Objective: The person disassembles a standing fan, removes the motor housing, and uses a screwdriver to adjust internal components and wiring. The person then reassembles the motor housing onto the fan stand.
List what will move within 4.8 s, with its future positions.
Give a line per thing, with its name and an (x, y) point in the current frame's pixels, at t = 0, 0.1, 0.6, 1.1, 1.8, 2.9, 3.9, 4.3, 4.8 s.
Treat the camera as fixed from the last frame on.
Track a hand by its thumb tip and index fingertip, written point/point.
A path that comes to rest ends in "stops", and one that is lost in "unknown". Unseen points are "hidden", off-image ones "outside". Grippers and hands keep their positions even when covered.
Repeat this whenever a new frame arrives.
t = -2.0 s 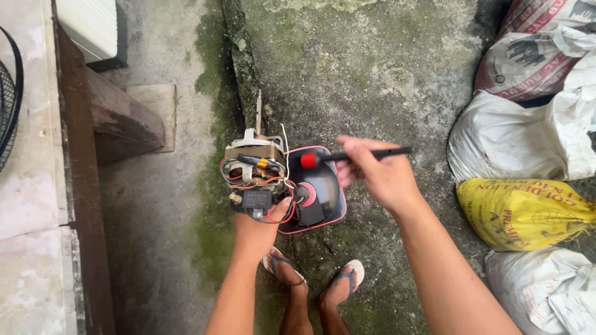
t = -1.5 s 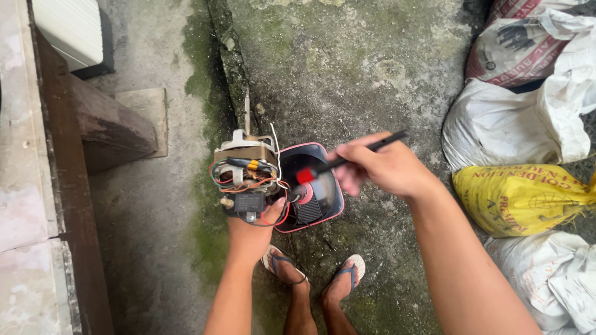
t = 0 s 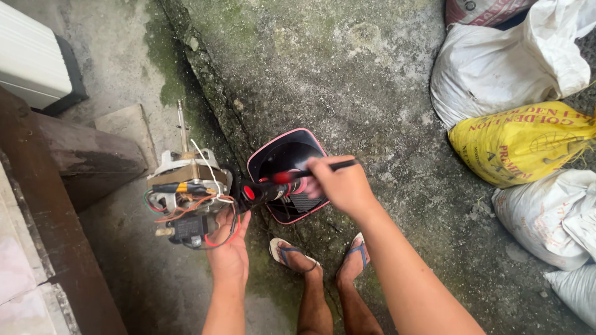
black brush with red ferrule: (305, 173) (308, 166) (296, 180) (295, 217) (284, 242) (197, 224) (209, 228) (238, 204) (240, 202)
standing fan with exposed motor: (235, 194) (235, 193) (237, 191) (237, 194) (249, 182) (248, 182) (267, 155) (269, 139) (259, 142)
left hand: (232, 219)/(228, 209) (232, 223)/(230, 213) (234, 219)/(224, 205) (229, 222)/(222, 202) (236, 219)/(246, 208) (197, 232)/(196, 210) (207, 234)/(207, 211) (235, 213)/(235, 191) (238, 212)/(237, 191)
right hand: (313, 162)/(305, 172) (319, 152)/(308, 162) (311, 168)/(298, 175) (296, 210)/(290, 213) (271, 233)/(266, 227) (258, 184)/(263, 171) (289, 161)/(288, 138) (284, 153)/(287, 132) (292, 152)/(294, 138)

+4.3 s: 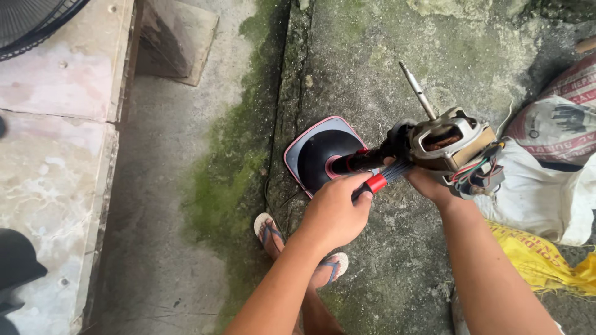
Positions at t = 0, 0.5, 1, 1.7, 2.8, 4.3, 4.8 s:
black brush with red ferrule: (371, 186) (363, 184) (369, 174) (390, 199) (387, 173) (379, 145) (372, 141)
left hand: (370, 193)/(369, 173) (361, 193)/(361, 173) (368, 181)/(369, 165) (378, 202)/(387, 183) (375, 185)/(379, 157) (373, 150)/(378, 134) (363, 153)/(368, 133)
right hand: (390, 163)/(399, 147) (407, 168)/(412, 158) (415, 180)/(413, 166) (411, 199)/(403, 179) (394, 201)/(387, 190) (404, 196)/(398, 188) (412, 178)/(414, 168)

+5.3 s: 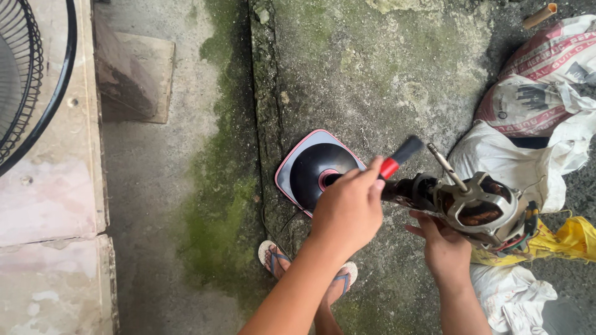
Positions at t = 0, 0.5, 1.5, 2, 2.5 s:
black brush with red ferrule: (386, 170) (388, 198) (391, 250) (376, 259) (418, 279)
standing fan with exposed motor: (424, 193) (423, 198) (410, 204) stops
left hand: (380, 184)/(381, 157) (378, 210)/(386, 186) (381, 254)/(398, 235) (368, 271)/(372, 247) outside/(402, 292)
right hand: (423, 216)/(423, 204) (425, 220)/(425, 205) (412, 240)/(413, 218) (395, 264)/(392, 245) (402, 308)/(405, 273)

